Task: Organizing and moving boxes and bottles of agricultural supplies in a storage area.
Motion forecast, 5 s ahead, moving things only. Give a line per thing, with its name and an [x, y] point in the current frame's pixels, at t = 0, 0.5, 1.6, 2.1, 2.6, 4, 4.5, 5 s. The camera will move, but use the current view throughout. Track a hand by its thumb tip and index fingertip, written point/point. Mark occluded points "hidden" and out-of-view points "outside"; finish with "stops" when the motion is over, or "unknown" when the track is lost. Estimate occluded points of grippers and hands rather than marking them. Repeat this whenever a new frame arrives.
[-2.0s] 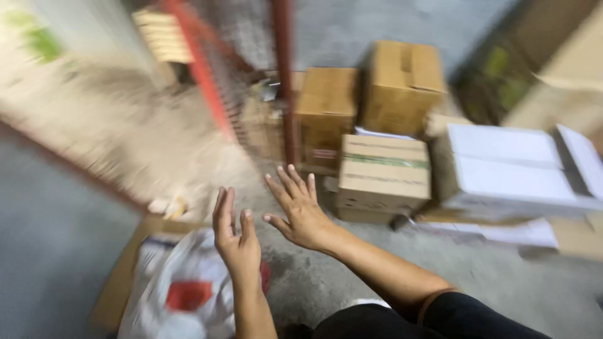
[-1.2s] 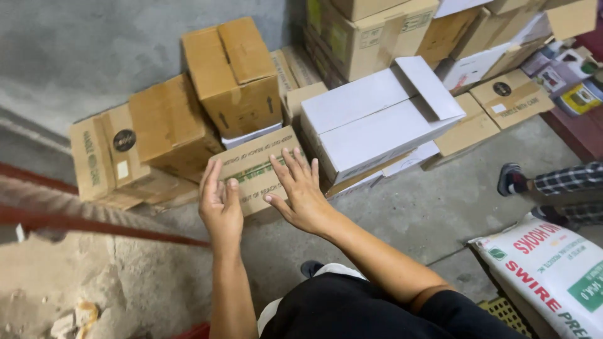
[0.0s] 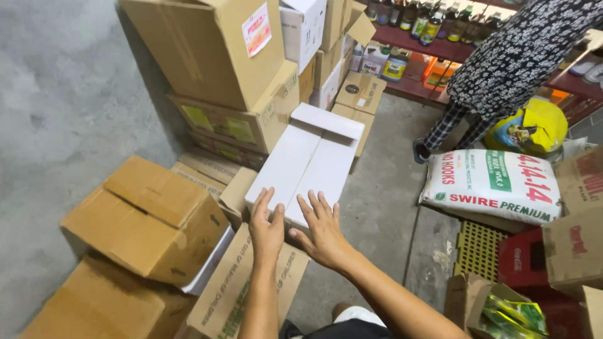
large white cardboard box: [306, 165] [306, 165] [321, 190] [326, 192] [331, 193] outside outside outside
left hand: [280, 205]/[272, 189] [276, 193]/[261, 184] [292, 203]/[275, 200] [294, 196]/[282, 190] [288, 215]/[270, 202] outside outside outside
right hand: [292, 233]/[300, 197] [299, 206]/[312, 186] [347, 190]/[368, 195] [356, 186]/[357, 189] [363, 197]/[365, 195] outside outside outside

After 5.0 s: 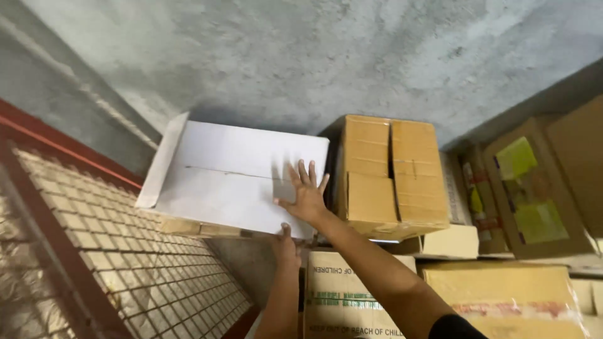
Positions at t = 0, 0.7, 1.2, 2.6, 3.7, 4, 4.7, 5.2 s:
large white cardboard box: [237, 179] [277, 192] stops
long brown box with red-printed tape: [504, 301] [504, 301] [504, 301] [529, 326] outside outside outside [491, 188]
left hand: [286, 223]/[273, 229] [352, 246]/[373, 233] outside outside outside outside outside [536, 275]/[485, 259]
right hand: [276, 204]/[291, 164] [363, 256]/[380, 230] outside outside outside outside outside outside

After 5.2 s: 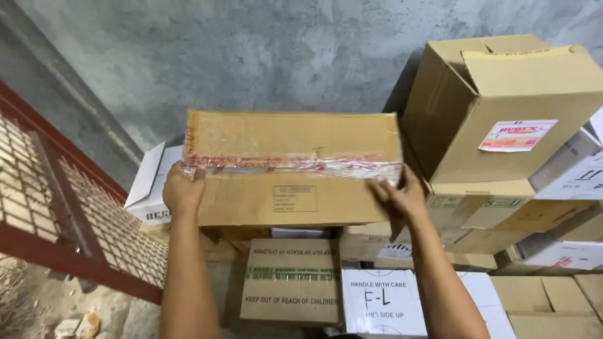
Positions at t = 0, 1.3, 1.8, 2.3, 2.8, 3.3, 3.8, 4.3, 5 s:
long brown box with red-printed tape: [292, 168] [183, 131] [161, 150] [144, 151] [180, 149] stops
small brown box with clear tape: [288, 199] [288, 199] [288, 199] [288, 199] [292, 173] [283, 169] [285, 180] [277, 201] [283, 213]
left hand: [203, 168]/[184, 164] [62, 145]/[37, 138] [83, 154]/[56, 170] [105, 167]/[104, 174] [237, 192]/[238, 184] [263, 191]/[258, 180] [249, 184]/[242, 179] [232, 191]/[227, 187] [227, 205]/[230, 201]
right hand: [379, 179]/[390, 164] [204, 128]/[220, 109] [176, 118]/[193, 105] [178, 147]/[192, 136] [253, 183]/[269, 172] [273, 183]/[283, 173] [302, 190]/[317, 193] [292, 198]/[307, 200] [293, 218]/[307, 207]

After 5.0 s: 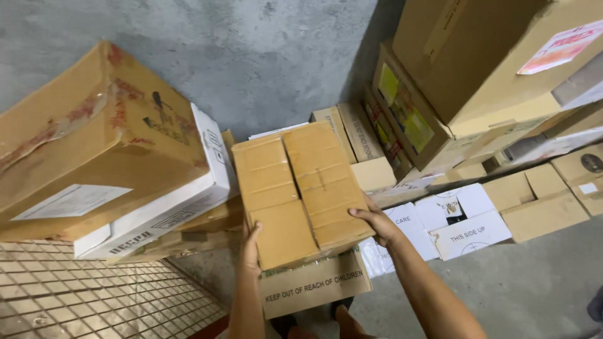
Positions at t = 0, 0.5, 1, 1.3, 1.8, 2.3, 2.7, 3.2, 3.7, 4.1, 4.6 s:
small brown box with clear tape: [300, 193] [369, 245] [436, 308] [447, 311] [449, 325] [542, 337] outside outside outside outside outside
left hand: [259, 221]/[253, 211] [306, 291]/[283, 247] outside/[325, 282] outside/[344, 283] outside/[369, 296] [457, 328]/[448, 287] outside/[491, 314] outside/[548, 336] outside outside outside
right hand: [351, 212]/[352, 189] [439, 313]/[435, 266] outside outside outside outside outside outside outside outside outside

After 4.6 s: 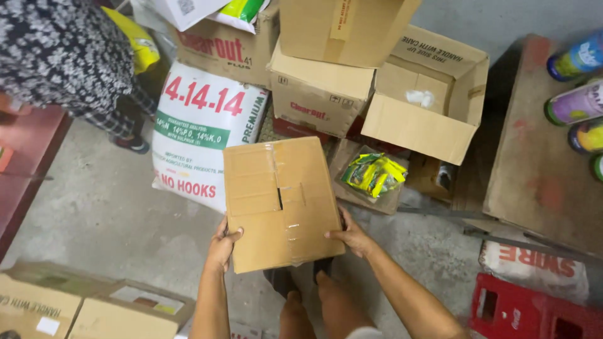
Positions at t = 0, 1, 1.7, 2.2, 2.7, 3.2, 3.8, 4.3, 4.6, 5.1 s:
small brown box with clear tape: [283, 202] outside stops
left hand: [243, 230]/[231, 213] [297, 195]/[289, 178] [320, 198]/[311, 176] [479, 263]/[494, 240] outside outside outside outside outside outside
right hand: [326, 236]/[333, 204] [296, 193]/[299, 171] [316, 213]/[326, 179] [464, 265]/[503, 258] outside outside outside outside outside outside

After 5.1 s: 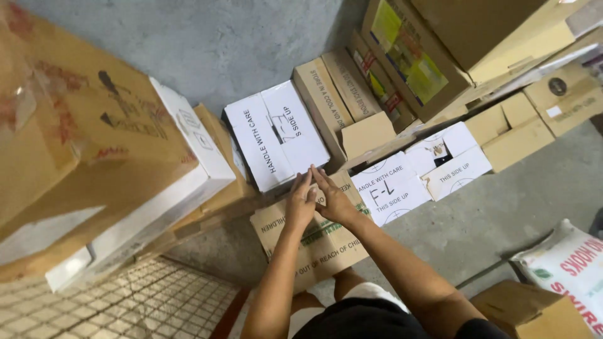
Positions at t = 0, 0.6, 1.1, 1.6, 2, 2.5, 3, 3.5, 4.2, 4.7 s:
white HANDLE WITH CARE box of bottles: [276, 135] [276, 135] [276, 135] [276, 119] [275, 125] [273, 130] [279, 128] stops
left hand: [314, 186]/[309, 166] [315, 176]/[314, 163] [299, 171]/[295, 166] [303, 160]/[300, 160] [268, 161]/[266, 161] [254, 152]/[251, 141] [274, 189]/[271, 178] [275, 194]/[262, 172] [283, 190]/[275, 175] [274, 216]/[247, 220]
right hand: [311, 203]/[312, 164] [315, 198]/[317, 166] [315, 171]/[311, 144] [309, 152]/[301, 129] [282, 148]/[276, 128] [296, 183]/[304, 185] [307, 195]/[303, 171] [305, 176]/[297, 151] [325, 190]/[329, 171] [348, 200]/[364, 176]

